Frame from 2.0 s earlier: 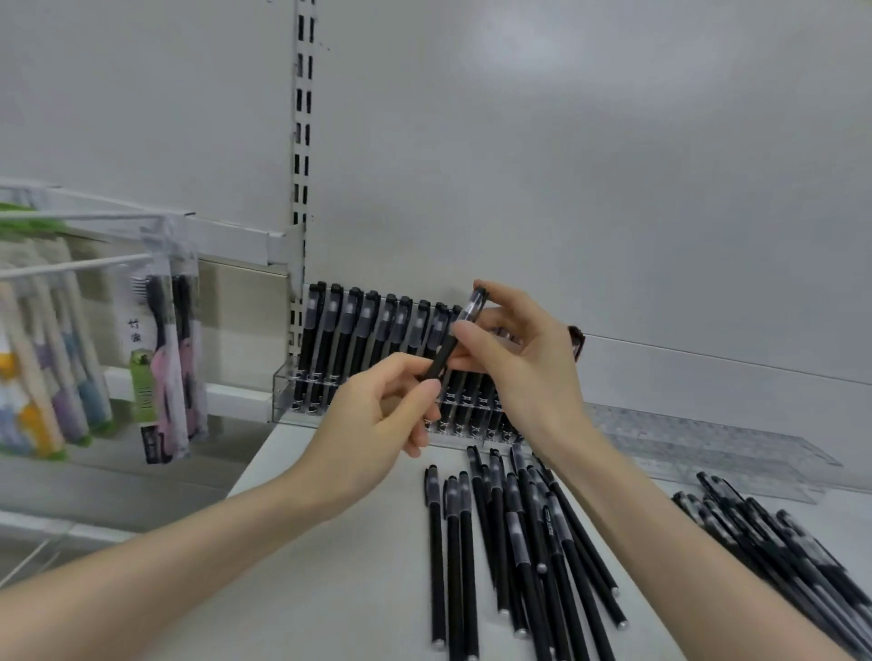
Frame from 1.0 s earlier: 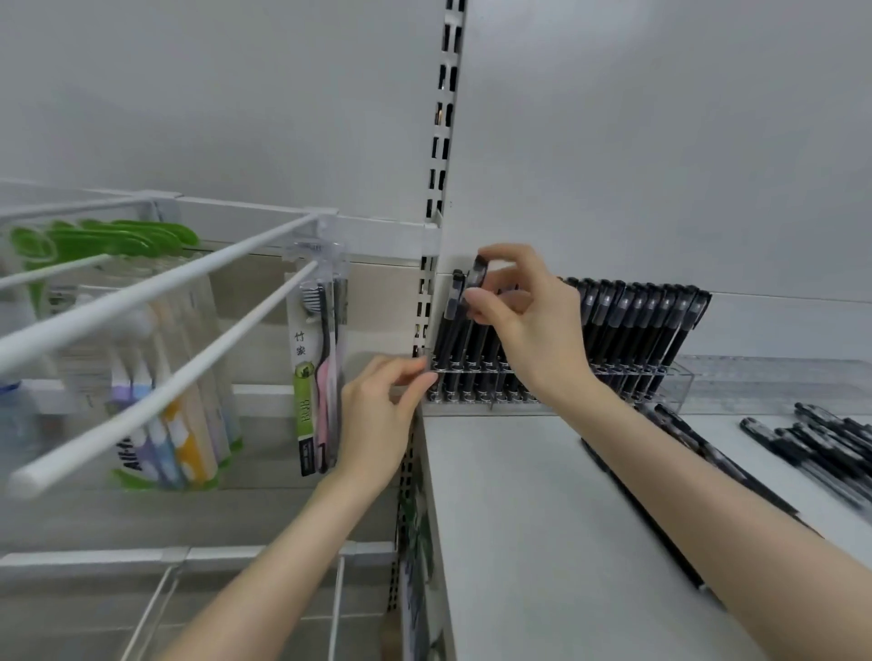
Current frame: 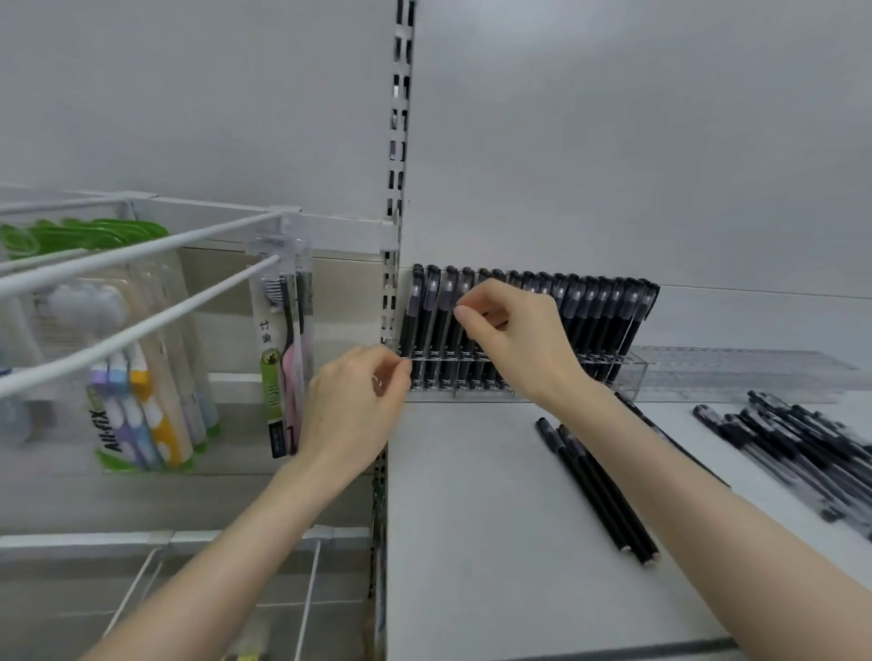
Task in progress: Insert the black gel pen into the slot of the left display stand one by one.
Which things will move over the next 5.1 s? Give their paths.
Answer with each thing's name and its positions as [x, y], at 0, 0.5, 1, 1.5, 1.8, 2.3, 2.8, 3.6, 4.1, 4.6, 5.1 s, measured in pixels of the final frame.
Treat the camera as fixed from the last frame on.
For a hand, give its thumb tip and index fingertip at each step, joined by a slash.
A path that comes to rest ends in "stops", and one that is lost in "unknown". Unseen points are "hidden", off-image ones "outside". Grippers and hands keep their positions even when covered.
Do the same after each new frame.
black gel pen: [600, 488] [600, 488] [600, 488] [585, 487] [608, 420] [506, 328] [451, 289] [427, 326] hidden hidden hidden
black gel pen: [590, 494] [590, 494] [590, 494] [572, 491] [595, 453] [454, 374] [399, 339] [403, 361] [431, 339] [458, 302] [446, 327]
black gel pen: [589, 487] [589, 487] [589, 485] [555, 498] [583, 474] [438, 394] [387, 361] [396, 365] [402, 366] [391, 363] [404, 356]
left hand: [407, 353]/[406, 367] [602, 448]/[576, 446] [622, 457]/[579, 452] [596, 457]/[588, 478] [616, 408]/[617, 424] [470, 341]/[474, 362] [409, 335]/[425, 337] [408, 364]/[419, 392] [415, 362]/[428, 388] [397, 361]/[407, 403] [406, 362]/[419, 403]
right hand: [459, 305]/[455, 310] [623, 410]/[618, 415] [626, 435]/[599, 418] [629, 437]/[599, 428] [649, 398]/[622, 363] [513, 285]/[536, 269] [449, 256]/[474, 219] [438, 287]/[439, 267] [440, 310]/[445, 271] [464, 271]/[476, 241] [455, 293]/[453, 269]

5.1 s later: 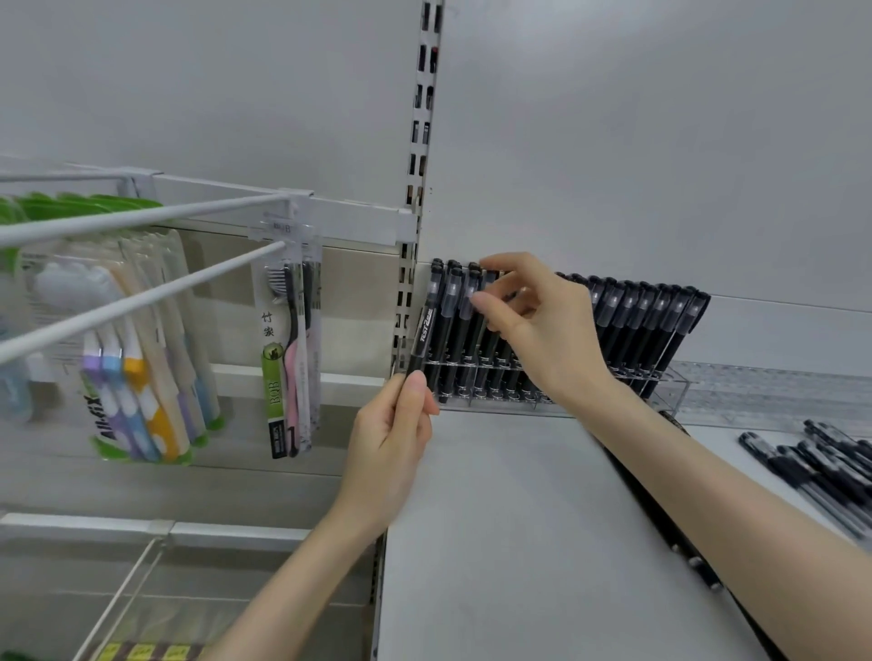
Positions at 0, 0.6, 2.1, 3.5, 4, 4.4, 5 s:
black gel pen: [417, 360] [464, 348] hidden hidden hidden hidden hidden
black gel pen: hidden hidden hidden [653, 506] [744, 407] [581, 327] [533, 296]
black gel pen: hidden hidden hidden [625, 543] [689, 491] [523, 398] [460, 367]
black gel pen: hidden hidden hidden [636, 502] [707, 407] [540, 329] [456, 311]
left hand: [418, 367]/[430, 413] [466, 385]/[462, 403] [445, 380]/[437, 386] [662, 478]/[659, 515] [732, 443]/[717, 454] [567, 368]/[558, 371] [488, 343]/[454, 335]
right hand: [477, 293]/[476, 266] [478, 307]/[475, 266] [564, 332]/[557, 334] [713, 480]/[680, 465] [753, 376]/[751, 362] [593, 298]/[611, 247] [541, 264]/[566, 224]

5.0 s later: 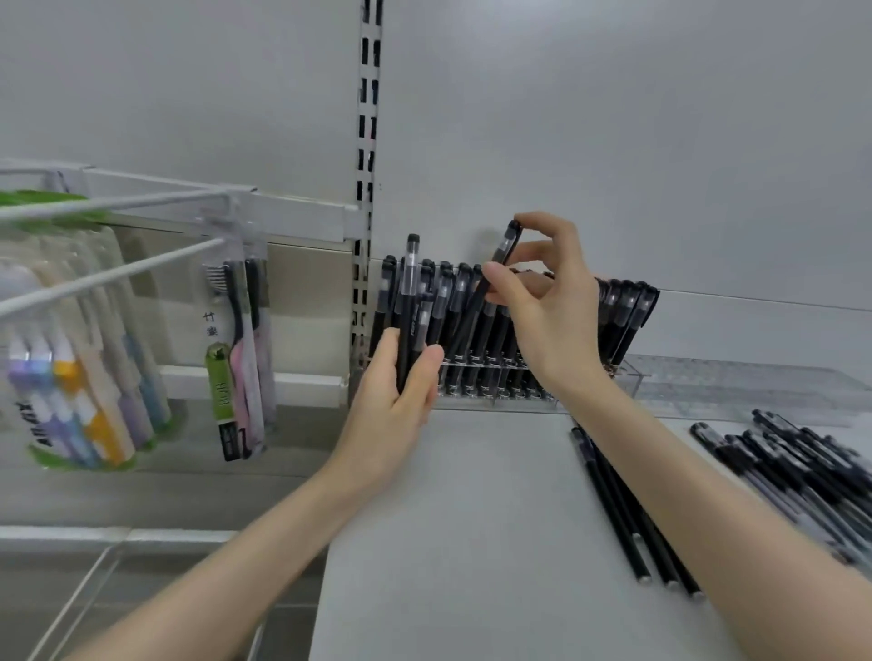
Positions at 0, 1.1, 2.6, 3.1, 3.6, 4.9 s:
black gel pen: [413, 365] [442, 356] hidden hidden hidden hidden
black gel pen: [407, 309] [436, 329] [469, 344] [507, 314] [508, 297] hidden
left hand: [437, 341]/[409, 333] [443, 354]/[449, 381] [461, 371]/[479, 376] [434, 368]/[419, 349] [392, 355]/[366, 338] [523, 419]/[505, 427]
right hand: [489, 261]/[513, 220] [456, 325]/[461, 299] [481, 313]/[483, 281] [520, 279]/[537, 240] [522, 262]/[533, 222] [629, 385]/[616, 390]

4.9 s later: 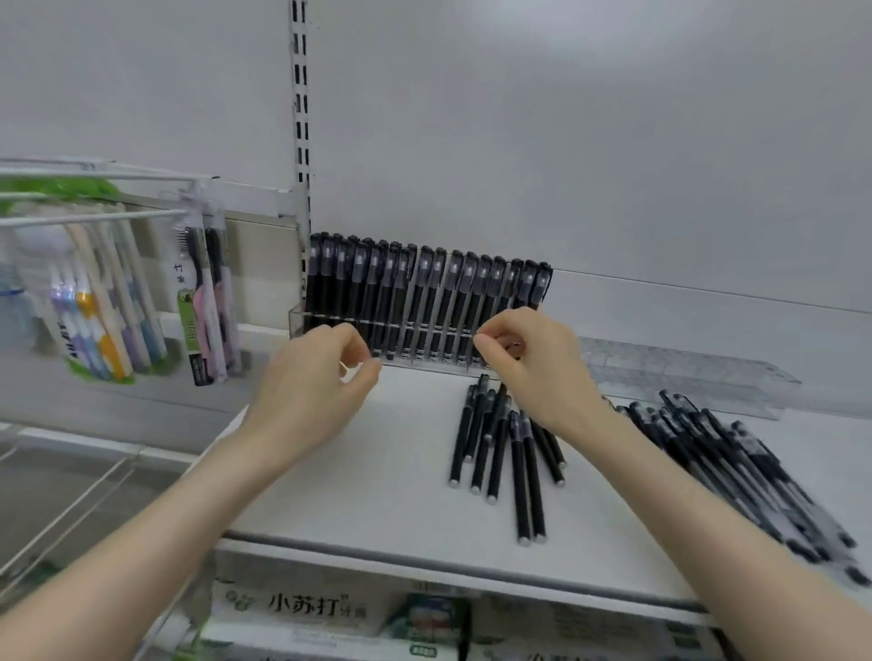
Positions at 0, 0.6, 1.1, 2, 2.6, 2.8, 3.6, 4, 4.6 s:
black gel pen: hidden hidden [473, 423] [490, 314] [438, 255] [430, 254] [419, 298] hidden hidden
black gel pen: hidden hidden [464, 432] [466, 314] [372, 255] [377, 300] [363, 314] [374, 312] [391, 301]
black gel pen: hidden hidden [458, 448] [442, 369] [370, 303] [363, 305] [350, 317] stops
left hand: [378, 349]/[367, 356] [517, 423]/[473, 394] [488, 420]/[460, 428] [464, 352]/[470, 360] [381, 296]/[393, 291] [380, 307]/[386, 304] [363, 310]/[376, 324] [376, 315]/[379, 326] [380, 320]/[367, 331]
right hand: [480, 333]/[474, 339] [523, 414]/[516, 412] [523, 419]/[516, 412] [494, 297]/[483, 295] [440, 239]/[463, 196] [433, 236]/[451, 191] [421, 274]/[422, 242] [391, 280]/[400, 261] [403, 281]/[420, 254]

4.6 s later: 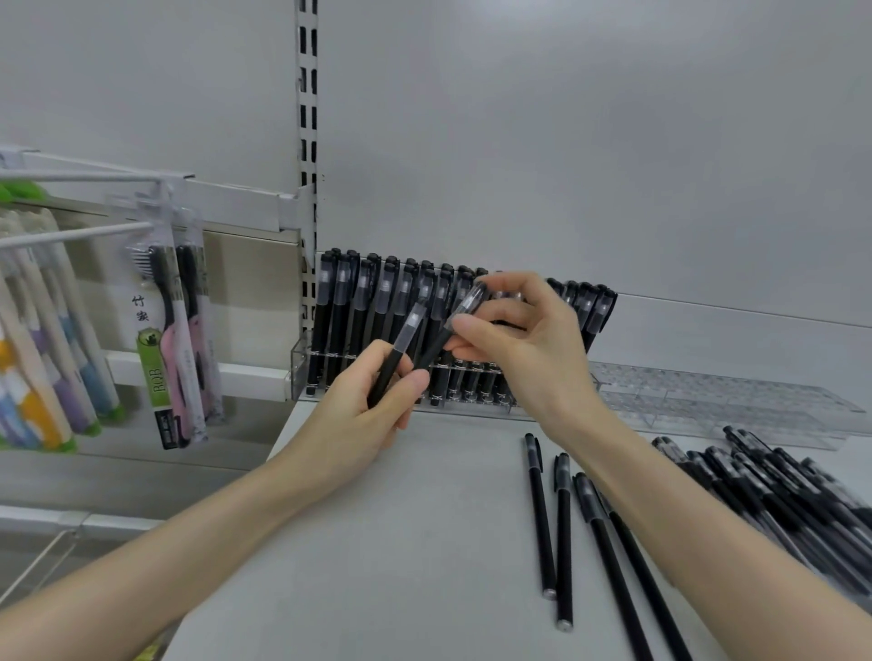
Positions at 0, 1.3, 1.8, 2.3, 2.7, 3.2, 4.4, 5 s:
black gel pen: [439, 343] [484, 336] hidden hidden hidden hidden hidden hidden
black gel pen: [387, 371] [410, 366] [440, 367] [514, 318] [506, 319] [503, 343] hidden hidden
black gel pen: [540, 515] [540, 515] [540, 515] [540, 515] [540, 515] [540, 515] [540, 515] [561, 493]
black gel pen: [564, 541] [564, 541] [564, 541] [564, 541] [564, 541] [564, 541] [564, 541] [570, 511]
black gel pen: [626, 510] [626, 510] [626, 510] [626, 510] [626, 510] [626, 510] [626, 510] [604, 504]
black gel pen: [626, 488] [626, 488] [626, 488] [626, 488] [626, 488] [626, 488] [626, 488] [610, 496]
left hand: [423, 368]/[407, 383] [405, 362]/[420, 367] [434, 393]/[433, 387] [446, 414]/[447, 375] [439, 419]/[440, 374] [442, 424]/[435, 381] [646, 525]/[564, 474] [636, 541]/[552, 446]
right hand: [454, 318]/[476, 284] [484, 308]/[486, 277] [468, 333]/[480, 304] [538, 278]/[563, 240] [516, 278]/[530, 246] [500, 310]/[496, 281] [592, 464]/[591, 440] [596, 467]/[593, 442]

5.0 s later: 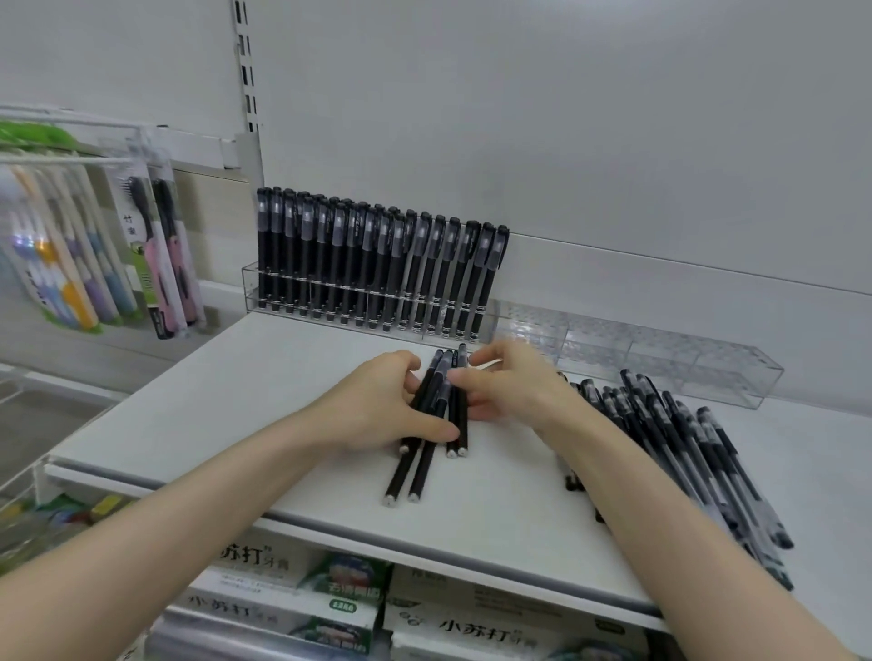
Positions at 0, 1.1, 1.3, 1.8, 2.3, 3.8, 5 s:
black gel pen: [421, 393] [422, 300] [416, 260] [416, 229] [407, 261] hidden hidden
black gel pen: [424, 406] [407, 310] [392, 278] [361, 275] [356, 260] [422, 244] hidden
left hand: [458, 428]/[426, 357] [415, 320]/[401, 331] [391, 283]/[393, 310] [359, 282]/[353, 304] [348, 277]/[355, 283] [364, 328]/[375, 298] [417, 355]/[400, 348]
right hand: [448, 372]/[464, 359] [432, 275]/[450, 264] [417, 235]/[452, 206] [420, 203]/[447, 166] [414, 233]/[420, 203] [443, 217]/[456, 186] [436, 308]/[444, 308]

